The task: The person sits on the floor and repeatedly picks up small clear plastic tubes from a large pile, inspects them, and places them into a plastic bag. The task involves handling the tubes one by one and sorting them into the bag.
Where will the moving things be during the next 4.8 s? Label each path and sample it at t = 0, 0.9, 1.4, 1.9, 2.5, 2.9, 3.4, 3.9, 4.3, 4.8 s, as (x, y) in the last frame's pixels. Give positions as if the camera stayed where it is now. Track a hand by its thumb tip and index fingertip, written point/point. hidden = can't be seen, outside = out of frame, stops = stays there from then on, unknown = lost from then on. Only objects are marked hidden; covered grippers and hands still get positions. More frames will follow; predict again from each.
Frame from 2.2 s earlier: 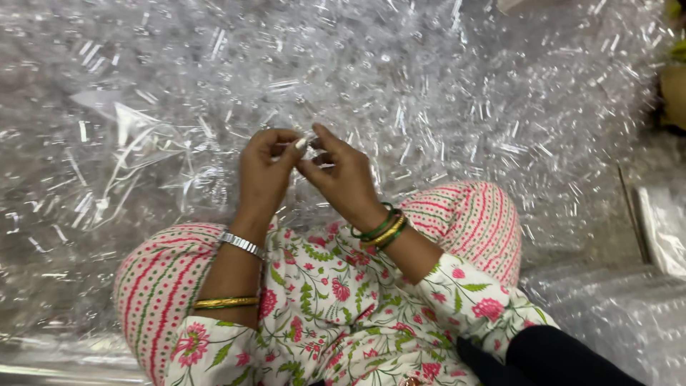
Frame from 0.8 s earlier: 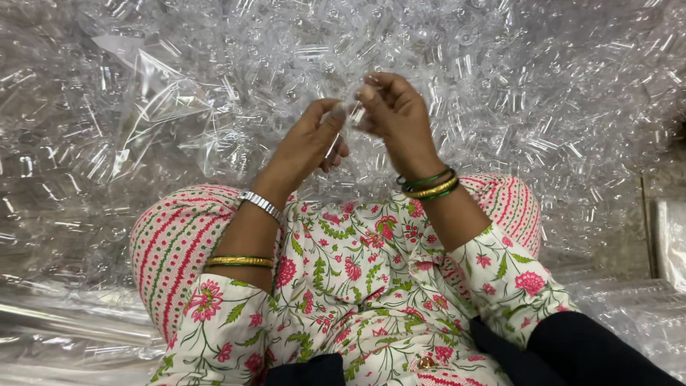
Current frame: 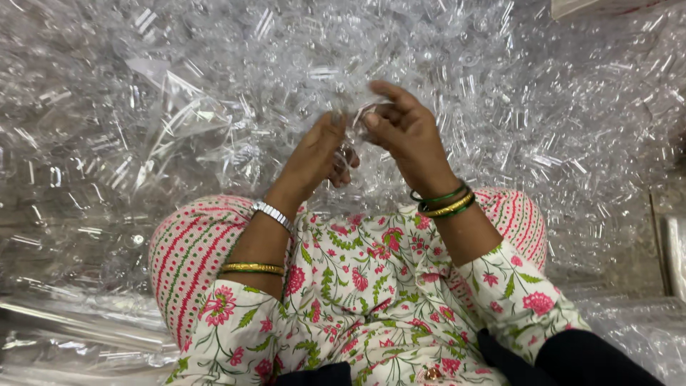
stack of clear plastic tubes: (343, 157) (344, 153) (348, 158) (330, 98) (339, 139) (365, 149) (372, 139) (358, 135) (358, 136) (376, 149)
small clear plastic tube: (367, 118) (379, 110) (409, 88) (400, 105) (391, 121) (416, 102) (411, 108) hidden hidden hidden
left hand: (336, 115)/(352, 123) (339, 121)/(355, 122) (358, 131)/(366, 137) (327, 99)/(324, 81) (342, 114)/(342, 119) (364, 146)/(372, 135) (371, 155)/(369, 123) (366, 146)/(359, 109) (365, 144)/(356, 107) (373, 164)/(371, 128)
right hand: (379, 119)/(379, 93) (393, 98)/(392, 87) (416, 95)/(411, 84) (372, 138)/(371, 127) (406, 108)/(399, 102) (444, 92)/(425, 88) (412, 117)/(403, 100) (401, 176)/(393, 155) (407, 175)/(381, 171) (448, 124)/(449, 110)

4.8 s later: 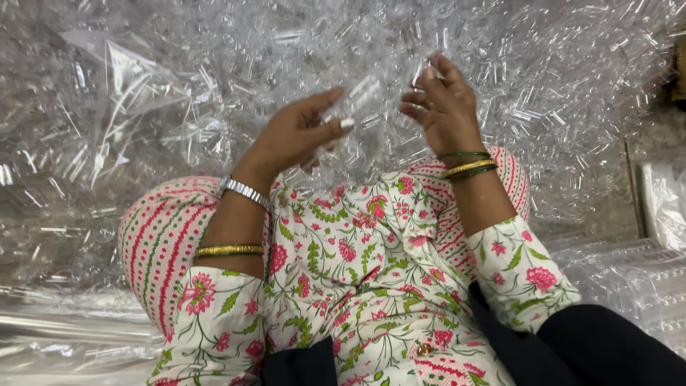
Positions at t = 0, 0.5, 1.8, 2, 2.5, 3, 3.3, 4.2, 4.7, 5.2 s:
stack of clear plastic tubes: (349, 110) (345, 103) (372, 101) (373, 101) (361, 120) (357, 85) (399, 72) (402, 104) (422, 118) (543, 150)
clear plastic bag: (129, 88) (129, 88) (129, 88) (129, 88) (129, 88) (129, 88) (162, 95) (298, 105) (330, 90) (382, 268)
small clear plastic tube: (424, 75) (353, 136) (430, 55) (422, 63) hidden hidden hidden hidden hidden hidden
left hand: (347, 126)/(342, 90) (337, 127)/(339, 90) (333, 140)/(342, 105) (335, 143)/(344, 111) (340, 135)/(349, 117) (191, 90)/(213, 77) (237, 151)/(190, 114) (343, 141)/(347, 138) (370, 183)/(356, 188) (359, 215)/(354, 248)
right hand: (423, 80)/(423, 65) (347, 141)/(354, 122) (453, 56)/(437, 53) (447, 60)/(437, 71) (413, 99)/(417, 59) (371, 143)/(372, 113) (391, 129)/(393, 103) (388, 165)/(372, 132) (415, 186)/(381, 155) (456, 246)/(415, 206)

